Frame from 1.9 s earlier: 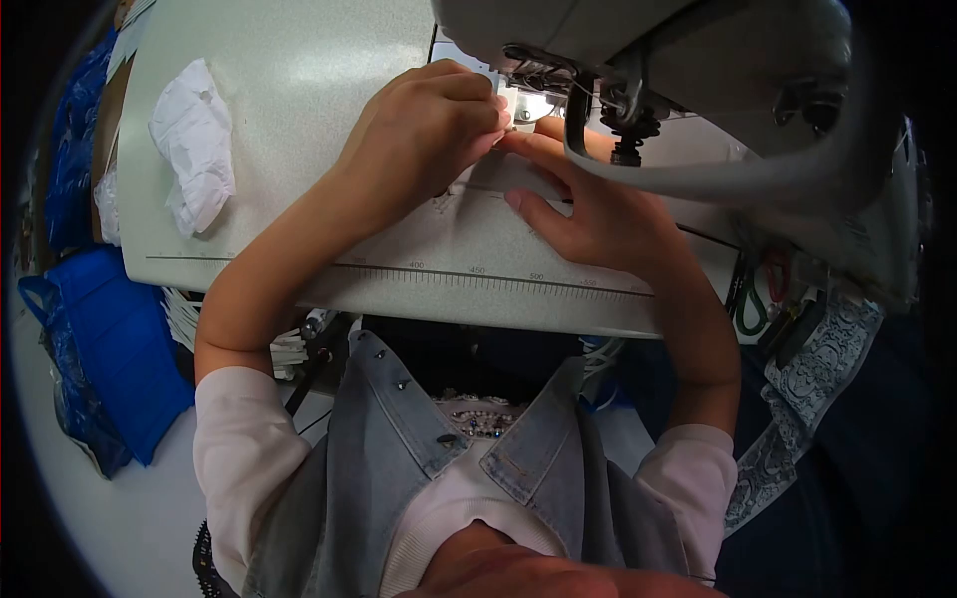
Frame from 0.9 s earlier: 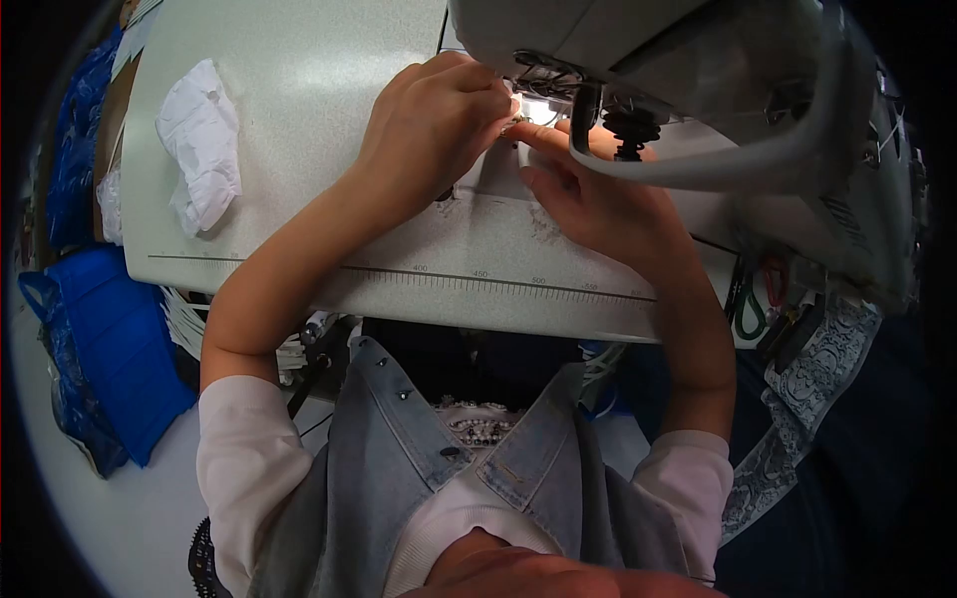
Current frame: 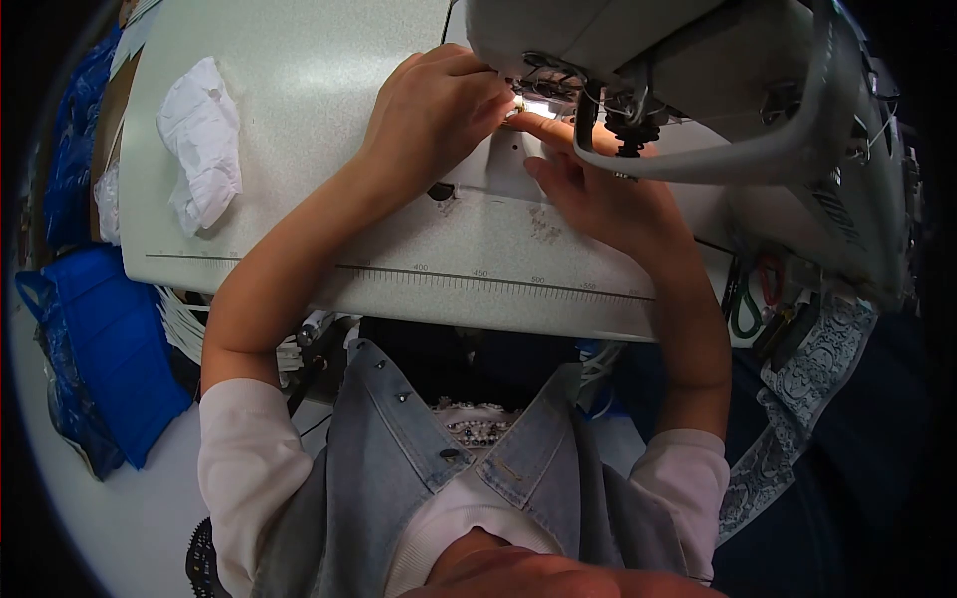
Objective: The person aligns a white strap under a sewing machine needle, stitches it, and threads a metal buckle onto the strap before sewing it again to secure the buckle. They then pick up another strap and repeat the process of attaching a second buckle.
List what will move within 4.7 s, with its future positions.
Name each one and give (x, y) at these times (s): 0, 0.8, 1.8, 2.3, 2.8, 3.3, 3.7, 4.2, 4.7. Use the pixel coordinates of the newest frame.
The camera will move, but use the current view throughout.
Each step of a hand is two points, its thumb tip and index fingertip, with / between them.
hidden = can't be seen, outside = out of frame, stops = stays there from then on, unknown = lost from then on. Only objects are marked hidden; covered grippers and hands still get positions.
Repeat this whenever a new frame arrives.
white strap: hidden hidden hidden (287, 81) (303, 87) (306, 84) (298, 78) (303, 74) (307, 66)
left hand: (498, 106)/(488, 103) (495, 106)/(498, 94) (473, 92)/(455, 90) (471, 105)/(517, 93) (473, 104)/(510, 95) (470, 107)/(501, 97) (466, 102)/(490, 91) (492, 107)/(505, 90) (494, 101)/(503, 87)
right hand: (540, 164)/(513, 116) (580, 161)/(577, 149) (620, 118)/(595, 123) (533, 109)/(542, 99) (534, 109)/(541, 91) (542, 111)/(537, 88) (547, 115)/(541, 96) (534, 111)/(529, 94) (553, 110)/(541, 96)

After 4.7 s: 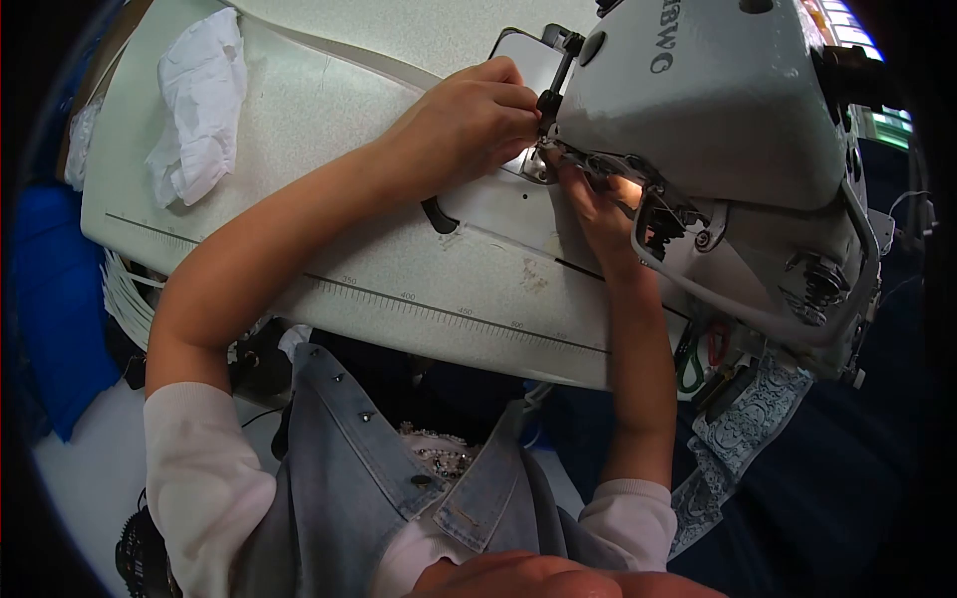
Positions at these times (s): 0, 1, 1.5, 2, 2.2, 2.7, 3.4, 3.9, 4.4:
white strap: (344, 52) (278, 229) (380, 308) (399, 304) (399, 304) (409, 307) (404, 307) stops
left hand: (522, 147)/(536, 136) (515, 209)/(533, 181) (508, 210)/(531, 174) (513, 202)/(524, 173) (516, 203)/(525, 173) (517, 207)/(551, 174) (515, 204)/(551, 173) (517, 201)/(545, 170) (509, 198)/(543, 172)
right hand: (565, 165)/(557, 149) (580, 189)/(579, 164) (889, 364)/(899, 356) (817, 366)/(824, 352) (849, 350)/(845, 339) (845, 356)/(847, 344) (851, 343)/(849, 330) (849, 344)/(843, 329) (846, 351)/(842, 334)

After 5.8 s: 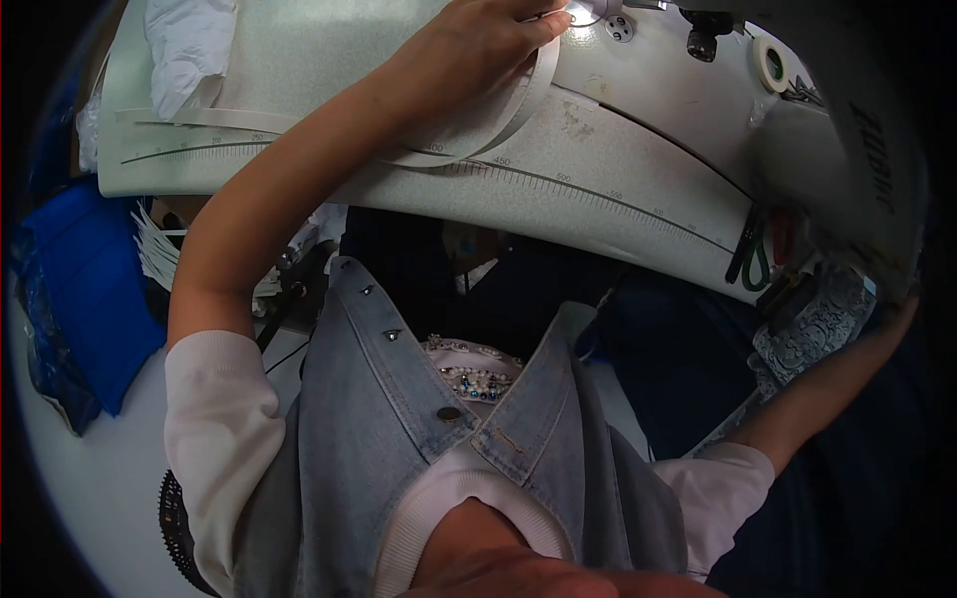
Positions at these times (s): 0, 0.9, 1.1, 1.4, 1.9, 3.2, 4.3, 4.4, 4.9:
white strap: (426, 160) (421, 160) (420, 159) (417, 161) (429, 184) (519, 149) (540, 70) (539, 65) (529, 51)
left hand: (550, 31)/(584, 12) (557, 45)/(591, 31) (552, 41)/(584, 26) (538, 52)/(573, 30) (532, 55)/(561, 34) outside outside outside outside
right hand: (915, 279)/(909, 263) (906, 281)/(902, 262) (904, 278)/(901, 268) (894, 287)/(893, 281) (872, 297)/(871, 297) (551, 217)/(521, 184) (526, 176)/(480, 157) stops

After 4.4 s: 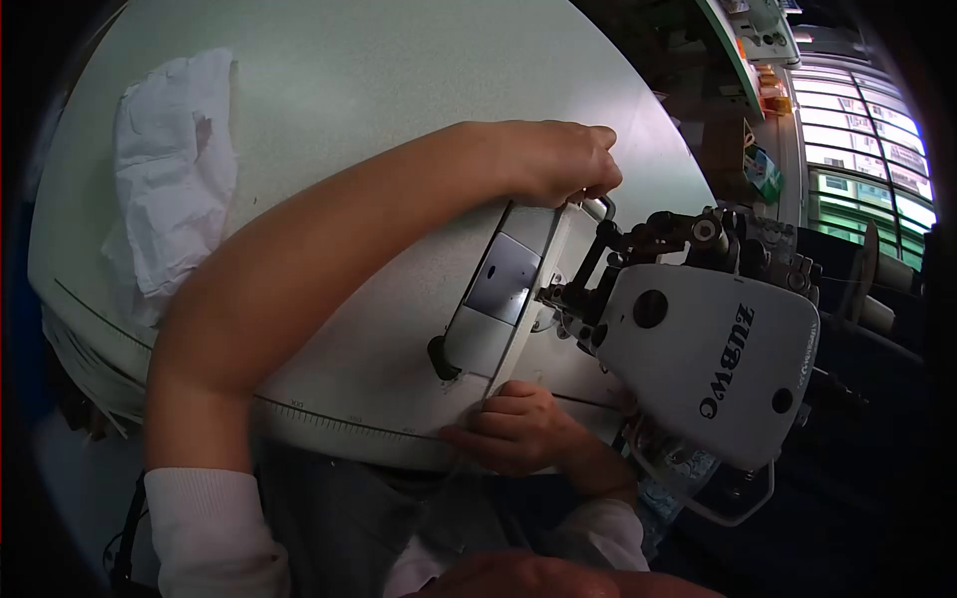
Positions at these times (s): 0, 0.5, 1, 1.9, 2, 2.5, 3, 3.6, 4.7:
white strap: (504, 371) (505, 371) (501, 380) (497, 404) (490, 400) (511, 373) (499, 387) (500, 382) (503, 380)
left hand: (570, 196)/(579, 198) (588, 200)/(590, 197) (589, 213)/(587, 213) (500, 285)/(516, 267) (547, 222)/(557, 192) (497, 334)/(526, 333) (490, 371)/(505, 365) (491, 353)/(518, 344) (486, 357)/(515, 352)
right hand: (472, 439)/(446, 432) (473, 441)/(447, 433) (475, 437)/(447, 431) (484, 459)/(483, 444) (486, 460)/(488, 441) (507, 437)/(504, 410) (485, 458)/(483, 430) (495, 440)/(489, 401) (504, 428)/(496, 396)

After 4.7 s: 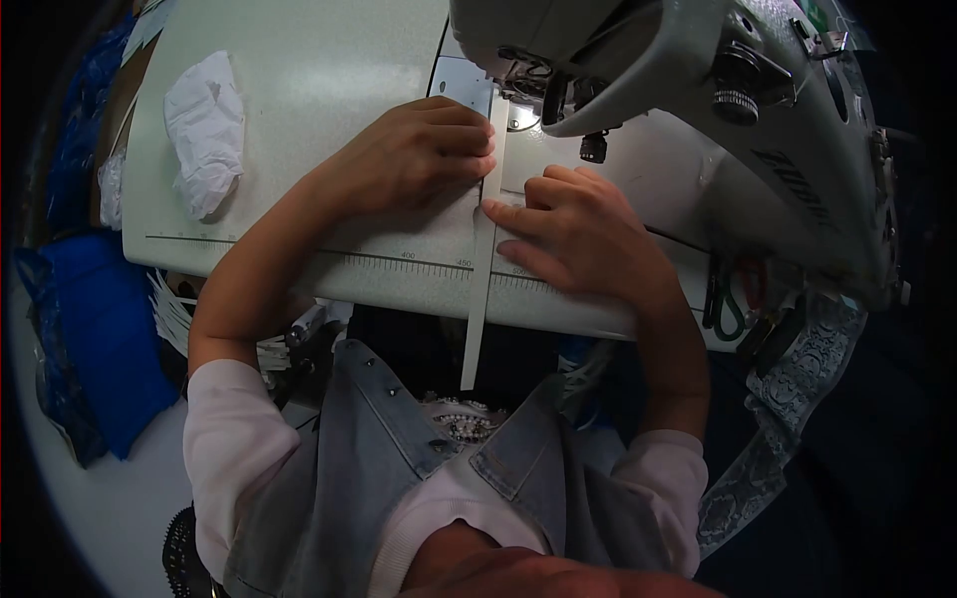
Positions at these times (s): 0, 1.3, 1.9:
white strap: (490, 187) (489, 172) (491, 156)

